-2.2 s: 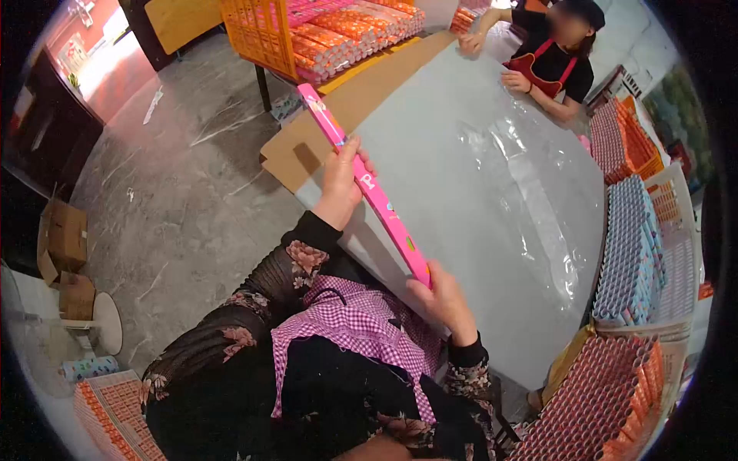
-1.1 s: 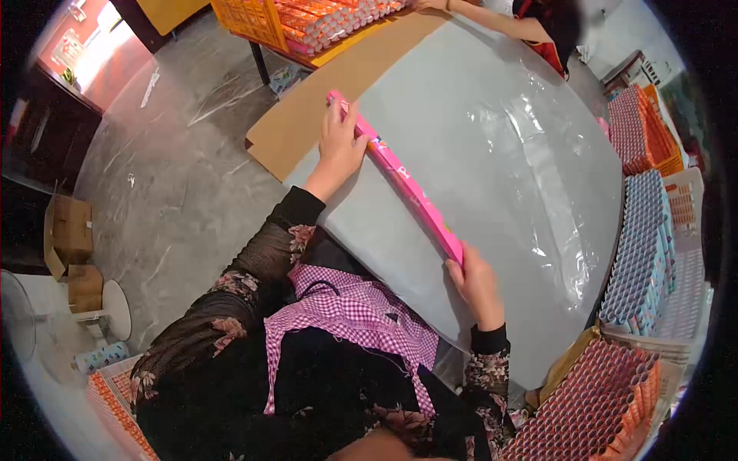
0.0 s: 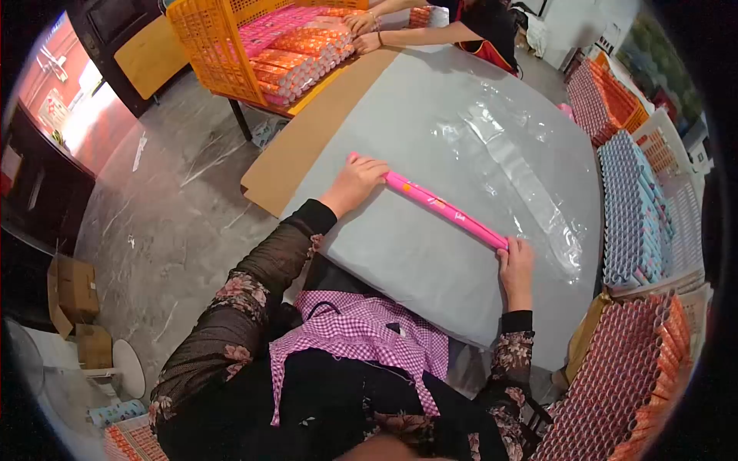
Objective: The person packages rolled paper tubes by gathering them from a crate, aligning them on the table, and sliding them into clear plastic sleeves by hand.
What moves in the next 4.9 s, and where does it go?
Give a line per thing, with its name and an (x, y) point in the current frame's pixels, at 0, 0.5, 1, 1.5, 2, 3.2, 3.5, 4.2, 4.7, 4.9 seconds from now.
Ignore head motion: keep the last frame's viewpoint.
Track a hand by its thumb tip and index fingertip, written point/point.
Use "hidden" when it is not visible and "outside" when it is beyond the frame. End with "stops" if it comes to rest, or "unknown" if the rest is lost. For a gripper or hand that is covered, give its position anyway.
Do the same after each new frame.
pink patterned paper tube: (434, 202) (437, 201) (434, 199) (436, 199) (434, 199) (431, 200) (430, 200) (444, 201) (445, 213) (442, 215)
right hand: (500, 251)/(507, 239) (505, 244)/(511, 231) (506, 244)/(514, 231) (504, 236)/(512, 221) (504, 244)/(513, 230) (504, 245)/(513, 232) (504, 247)/(513, 232) (518, 241)/(533, 225) (622, 262)/(626, 263) (639, 271)/(645, 270)

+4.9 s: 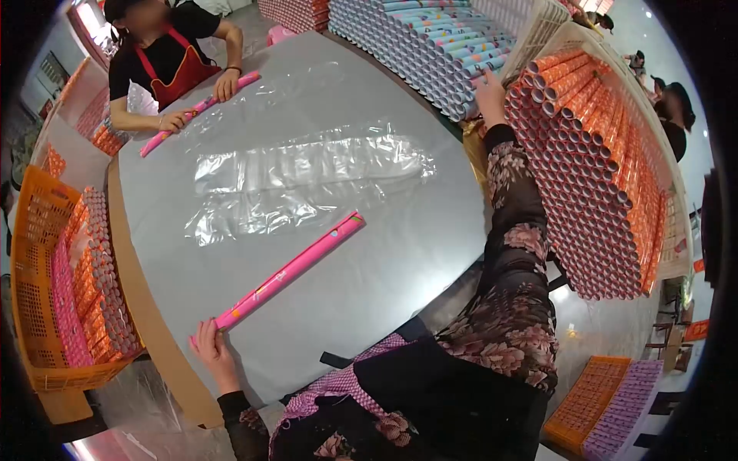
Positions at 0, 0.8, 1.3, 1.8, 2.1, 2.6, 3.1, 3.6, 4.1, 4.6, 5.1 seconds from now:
pink patterned paper tube: (283, 278) (284, 277) (277, 284) (277, 283) (275, 284) (269, 287) (258, 295) (255, 296) (257, 299) (255, 300) (253, 305)
light blue patterned paper tube: hidden hidden hidden hidden (488, 69) (435, 106) (315, 282) (279, 320) (275, 308) (280, 308) (268, 312)
left hand: (217, 334)/(214, 323) (216, 335)/(212, 323) (217, 334)/(211, 321) (215, 334)/(211, 321) (215, 335)/(210, 322) (219, 332)/(212, 323) (218, 330)/(212, 322) (219, 327)/(215, 316) (231, 337)/(216, 319) stops
right hand: (478, 78)/(482, 68) (463, 86)/(459, 70) (470, 95)/(447, 75) (469, 107)/(457, 92) (467, 100)/(458, 90) (372, 167)/(364, 147) (278, 342)/(265, 332) (248, 357)/(229, 352) (238, 345)/(226, 338) (295, 307)/(283, 296) (276, 316)/(261, 308)

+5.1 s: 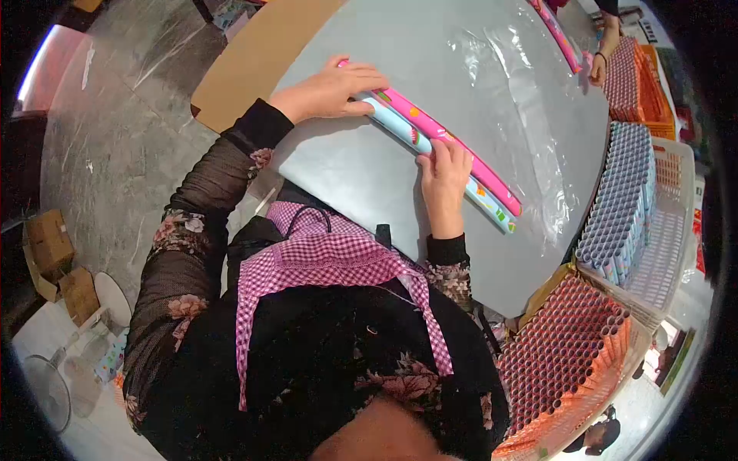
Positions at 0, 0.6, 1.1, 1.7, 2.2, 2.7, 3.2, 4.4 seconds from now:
pink patterned paper tube: (437, 131) (439, 132) (438, 132) (435, 130) (441, 141) (440, 134) (426, 117) (408, 99)
light blue patterned paper tube: (434, 151) (436, 151) (433, 145) (426, 142) (431, 151) (429, 145) (416, 131) (401, 114)
left hand: (368, 107)/(386, 86) (367, 112)/(387, 85) (370, 111)/(386, 87) (332, 42)/(345, 35) (365, 101)/(374, 71) (364, 106)/(372, 79) (363, 106)/(372, 76) (361, 104)/(367, 73)
right hand: (424, 157)/(434, 141) (422, 154)/(432, 140) (411, 141)/(433, 103) (407, 142)/(422, 107) (408, 144)/(423, 111) (410, 144)/(423, 109) outside outside

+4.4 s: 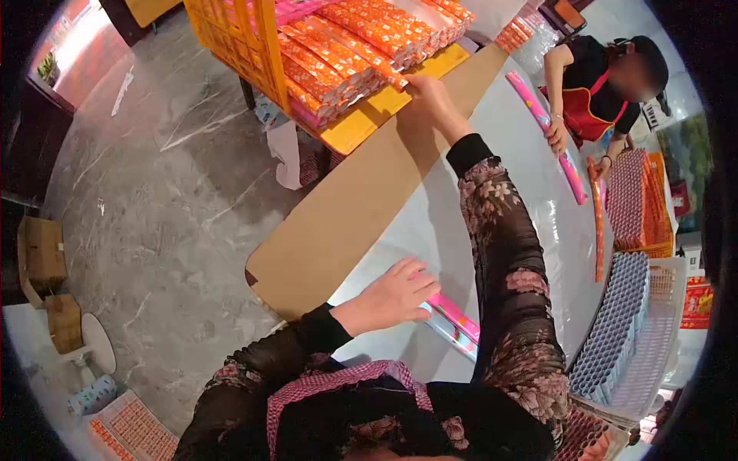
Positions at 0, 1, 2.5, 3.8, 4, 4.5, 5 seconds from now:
pink patterned paper tube: (467, 325) (478, 344) (480, 337) (483, 340) (482, 339) (482, 348) (481, 350)
light blue patterned paper tube: (459, 339) (467, 354) (470, 348) (473, 350) (472, 349) (473, 354) (472, 356)
orange patterned paper tube: (355, 46) (419, 107) (447, 346) (463, 361) stops
left hand: (424, 318)/(437, 292) (424, 317)/(435, 294) (420, 306)/(437, 280) (408, 329)/(440, 291) (408, 330)/(440, 293) (437, 308)/(443, 263) (435, 308)/(438, 271)
right hand: (409, 85)/(403, 80) (471, 186)/(471, 194) (484, 413)/(490, 396) (466, 376)/(506, 360) (444, 363)/(486, 328) (443, 351)/(474, 321) (440, 353)/(474, 324)

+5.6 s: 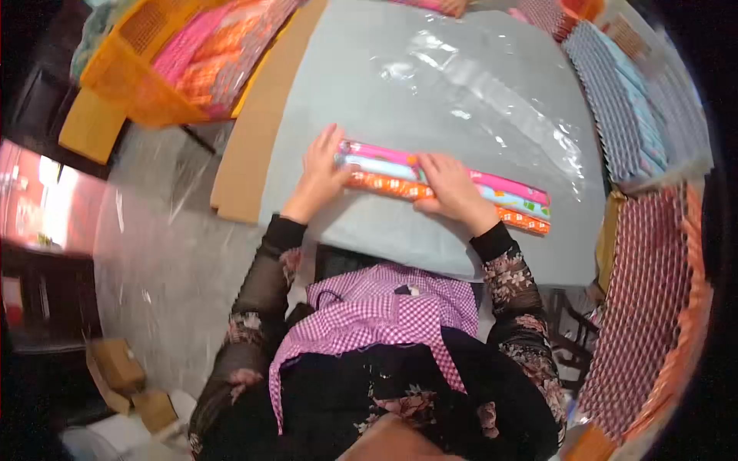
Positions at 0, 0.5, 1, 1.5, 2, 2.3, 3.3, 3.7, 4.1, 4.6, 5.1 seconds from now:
pink patterned paper tube: (447, 168) (451, 169) (455, 169) (469, 173) (489, 180) (486, 182) (451, 164) stops
light blue patterned paper tube: (446, 183) (448, 182) (453, 183) (466, 188) (487, 195) (484, 197) (449, 179) stops
orange patterned paper tube: (444, 198) (445, 199) (449, 200) (463, 204) (484, 210) (482, 213) (445, 196) stops
clear plastic sleeve: hidden (487, 88) (487, 88) (487, 88) (486, 92) (483, 91) (245, 88) (229, 95) (285, 131) (291, 124) (293, 125)
left hand: (354, 163)/(340, 130) (359, 176)/(362, 142) (361, 175)/(363, 143) (464, 106)/(467, 94) (535, 124)/(541, 114) (535, 96)/(530, 95) (149, 95)/(154, 93) (274, 107)/(271, 98) (329, 159)/(335, 152) (332, 169)/(341, 156) (374, 158)/(364, 139)
right hand: (421, 202)/(421, 154) (416, 207)/(421, 153) (378, 191)/(385, 147) (383, 177)/(392, 156) (402, 166)/(397, 137) (395, 173)/(391, 141) (381, 182)/(385, 141) (380, 182)/(383, 141) (379, 182)/(385, 128) (379, 182)/(375, 130) (381, 181)/(371, 134)

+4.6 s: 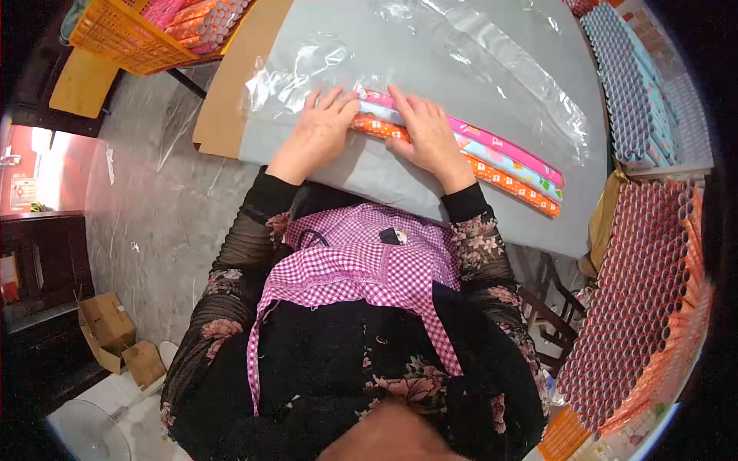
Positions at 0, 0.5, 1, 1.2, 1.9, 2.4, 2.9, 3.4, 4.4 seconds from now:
clear plastic sleeve: (297, 78) (300, 79) (301, 79) (301, 79) (300, 81) (291, 89) (292, 81) (316, 58) (289, 54)
left hand: (344, 123)/(355, 110) (392, 114)/(381, 94) (399, 125)/(383, 105) (401, 131)/(387, 111) (373, 111)/(371, 110) (363, 104)/(355, 105) (345, 81)/(341, 86) (348, 86)/(347, 80) (327, 83)/(323, 71)
right hand: (393, 140)/(394, 86) (395, 139)/(390, 90) (397, 138)/(393, 89) (400, 135)/(395, 87) (392, 140)/(394, 88) (391, 140)/(384, 95) (390, 140)/(380, 109) (391, 139)/(377, 110) (392, 138)/(393, 91)

